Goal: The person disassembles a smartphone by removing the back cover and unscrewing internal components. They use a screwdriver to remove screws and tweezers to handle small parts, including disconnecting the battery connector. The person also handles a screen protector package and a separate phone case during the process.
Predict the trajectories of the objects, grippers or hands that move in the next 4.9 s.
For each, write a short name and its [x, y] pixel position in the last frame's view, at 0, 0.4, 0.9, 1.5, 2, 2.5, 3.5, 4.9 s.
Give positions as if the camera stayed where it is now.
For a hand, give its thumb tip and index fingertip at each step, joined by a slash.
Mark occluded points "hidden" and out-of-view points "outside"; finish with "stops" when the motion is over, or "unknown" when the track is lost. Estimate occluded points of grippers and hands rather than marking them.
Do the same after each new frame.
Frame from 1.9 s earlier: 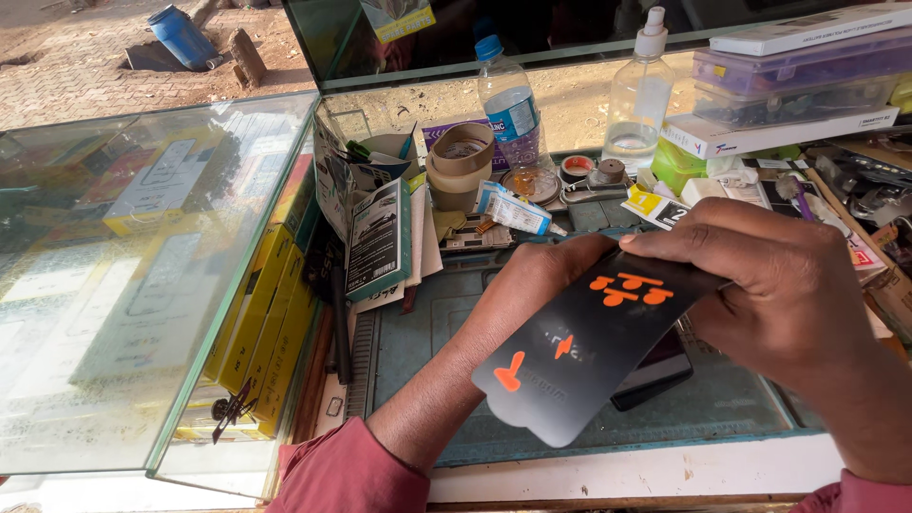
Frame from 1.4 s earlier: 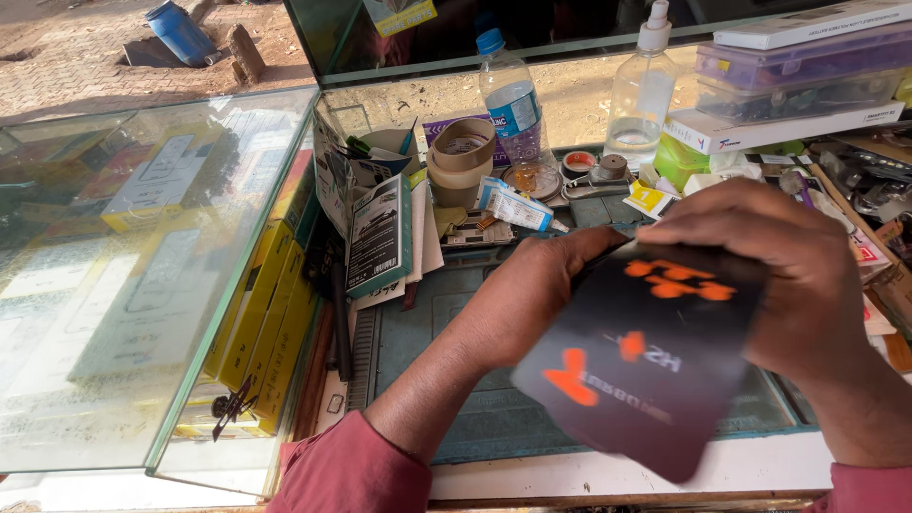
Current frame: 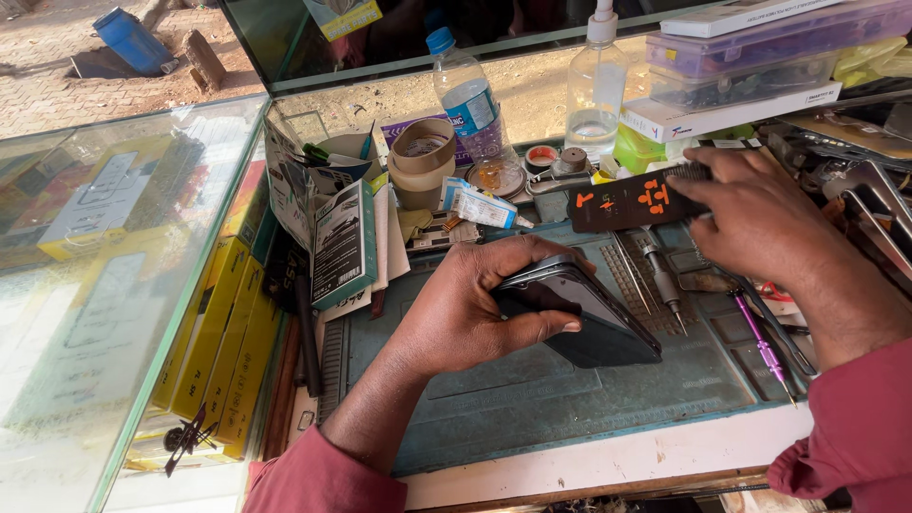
smartphone body with exposed battery: [577, 313] [585, 324] [579, 332] [559, 355] [560, 356] [566, 355] [541, 363] [563, 352]
black plastic phone midframe: [573, 305] [580, 313] [579, 339] [556, 356] [559, 357] [565, 356] [534, 363] [556, 351]
left hand: [574, 333]/[579, 270] [574, 346]/[582, 299] [552, 385]/[592, 311] [519, 357]/[531, 291] [505, 438]/[500, 331] [503, 432]/[496, 331] [501, 422]/[498, 319] [512, 366]/[514, 339]
right hand: [698, 223]/[677, 182] [677, 348]/[581, 289] [636, 388]/[562, 296] [607, 399]/[567, 295] [592, 407]/[561, 306] [601, 409]/[570, 301] [537, 353]/[543, 342] [605, 277]/[578, 288]

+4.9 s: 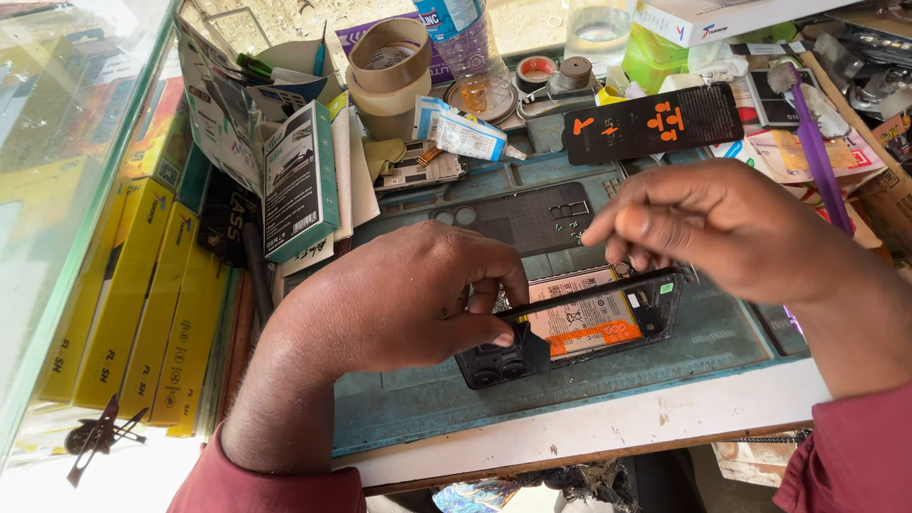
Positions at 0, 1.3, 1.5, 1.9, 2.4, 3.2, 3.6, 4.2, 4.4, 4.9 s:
smartphone body with exposed battery: [573, 322] [573, 322] [573, 322] [594, 314] [580, 316] [569, 320] [568, 319] stops
black plastic phone midframe: [567, 319] [565, 319] [557, 323] [585, 324] [587, 321] [572, 324] [571, 322] [563, 303] [556, 260] [571, 239]
left hand: [514, 340]/[515, 307] [502, 317]/[522, 286] [508, 272]/[517, 265] [523, 321]/[532, 310] [503, 312]/[524, 312] [503, 312]/[519, 311] [501, 311]/[520, 310] [512, 213]/[519, 240] [479, 176]/[518, 209] [501, 273]/[507, 219]
right hand: [632, 225]/[594, 238] [627, 286]/[602, 263] [640, 296]/[625, 282] [651, 303]/[633, 286] [642, 305]/[623, 285] [639, 304]/[622, 285] [642, 303]/[621, 284] [646, 269]/[627, 250] [647, 237]/[639, 218] [633, 237]/[634, 215]

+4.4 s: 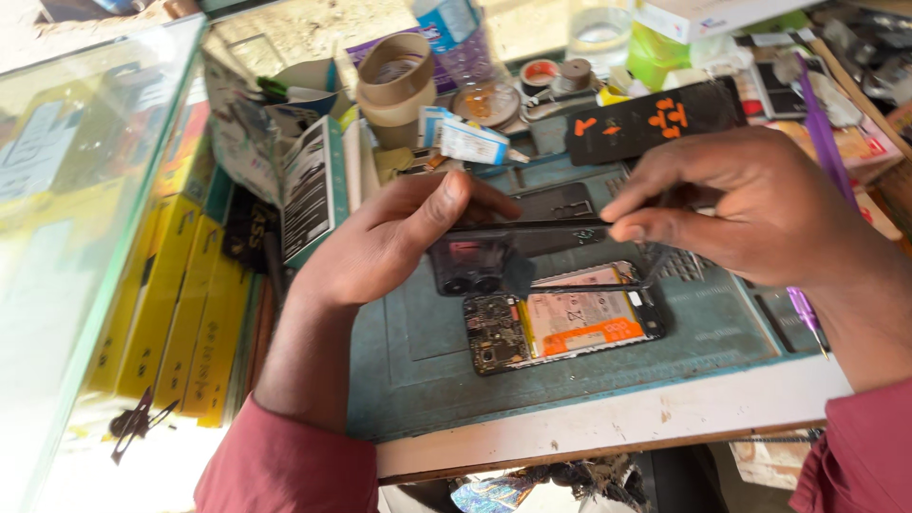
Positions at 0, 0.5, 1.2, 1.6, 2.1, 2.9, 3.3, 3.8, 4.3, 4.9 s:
black plastic phone midframe: [542, 259] [556, 240] [538, 222] [536, 210] [423, 159] [480, 214] [499, 213] [520, 235] stops
left hand: [460, 184]/[506, 213] [485, 273]/[500, 223] [495, 286]/[473, 115] [487, 275]/[483, 133] [414, 233]/[362, 127] [454, 267]/[439, 164] [478, 270]/[461, 147] [492, 290]/[485, 160] [478, 290]/[473, 178] [484, 288]/[484, 186]
right hand: [630, 236]/[622, 218] [617, 236]/[616, 215] [590, 288]/[565, 160] [582, 276]/[559, 151] [574, 251]/[564, 135] [583, 235]/[572, 134] [587, 225]/[580, 126] [585, 230]/[578, 129] [580, 256]/[555, 182] [592, 247]/[574, 197]

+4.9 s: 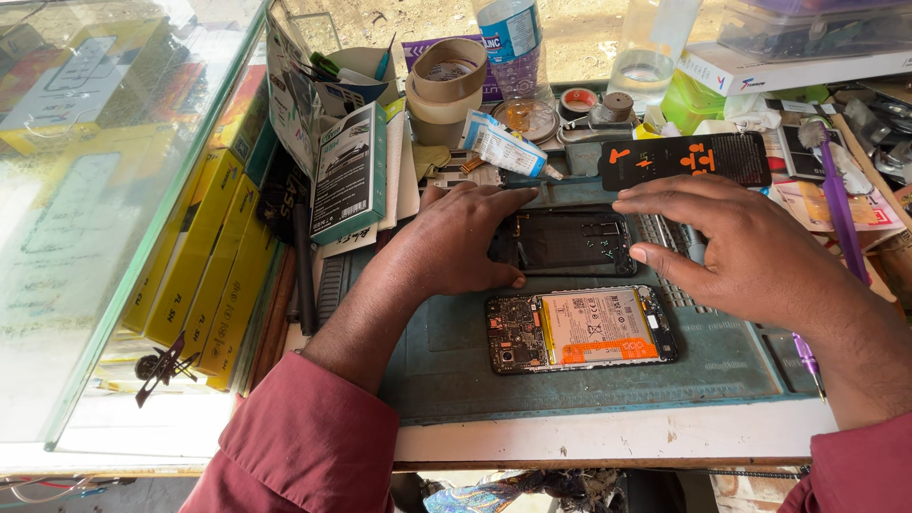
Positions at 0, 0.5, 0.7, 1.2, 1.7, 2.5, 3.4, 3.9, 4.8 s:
smartphone body with exposed battery: [581, 328] [581, 328] [581, 328] [573, 332] [580, 339] [593, 284] [607, 286] stops
left hand: [518, 287]/[532, 188] [533, 290]/[545, 176] [530, 264]/[532, 187] [521, 249]/[525, 221] [545, 268]/[512, 288] [553, 266]/[546, 253] [569, 220]/[563, 233] [568, 219]/[560, 235] [547, 257]/[569, 214]
right hand: [634, 260]/[623, 211] [638, 257]/[619, 213] [631, 292]/[610, 253] [595, 380]/[573, 288] [581, 368]/[571, 300] [607, 268]/[587, 242] [622, 248]/[618, 261] [626, 243]/[616, 232] [629, 248]/[626, 195]

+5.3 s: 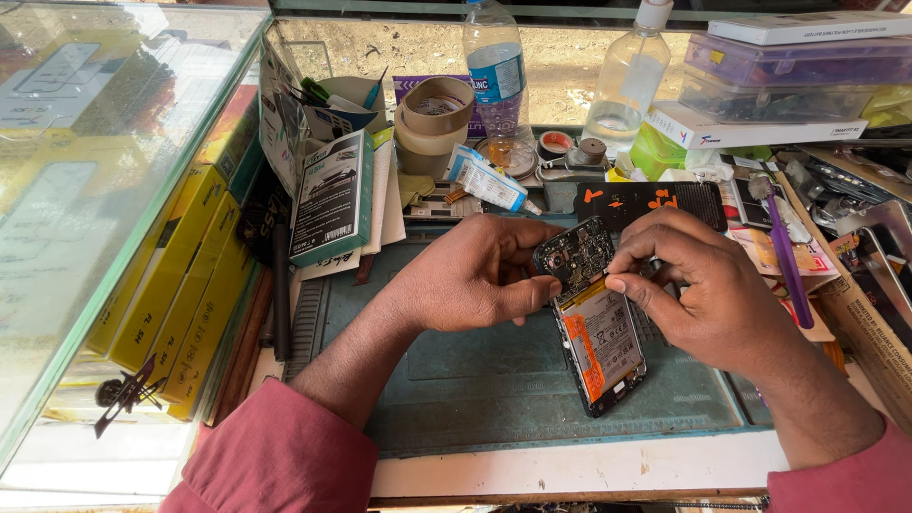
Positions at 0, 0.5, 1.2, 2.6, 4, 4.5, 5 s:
smartphone body with exposed battery: [591, 315] [593, 316] [595, 317] [594, 308] [596, 302] [635, 286] [625, 290]
left hand: [553, 295]/[575, 250] [560, 299]/[585, 254] [556, 298]/[586, 244] [553, 267]/[578, 220] [556, 256]/[576, 214] [575, 279]/[594, 282] [573, 298]/[582, 304]
right hand: [615, 285]/[621, 274] [620, 286]/[628, 276] [626, 281]/[601, 264] [630, 274]/[604, 255] [605, 294]/[584, 272] [645, 248]/[614, 228] [628, 253]/[599, 222]

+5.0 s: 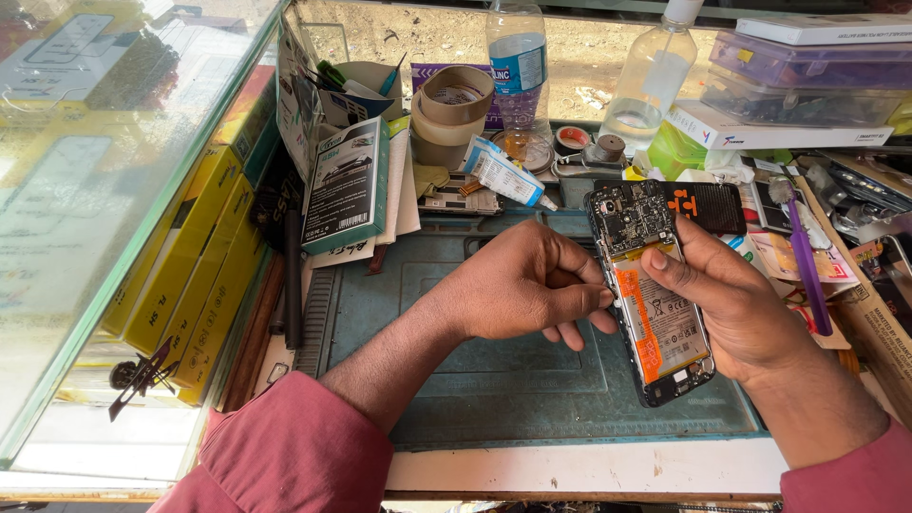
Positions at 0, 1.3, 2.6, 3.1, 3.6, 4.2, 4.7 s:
right hand: [656, 254]/[624, 221] [665, 261]/[631, 226] [661, 259]/[636, 244] stops

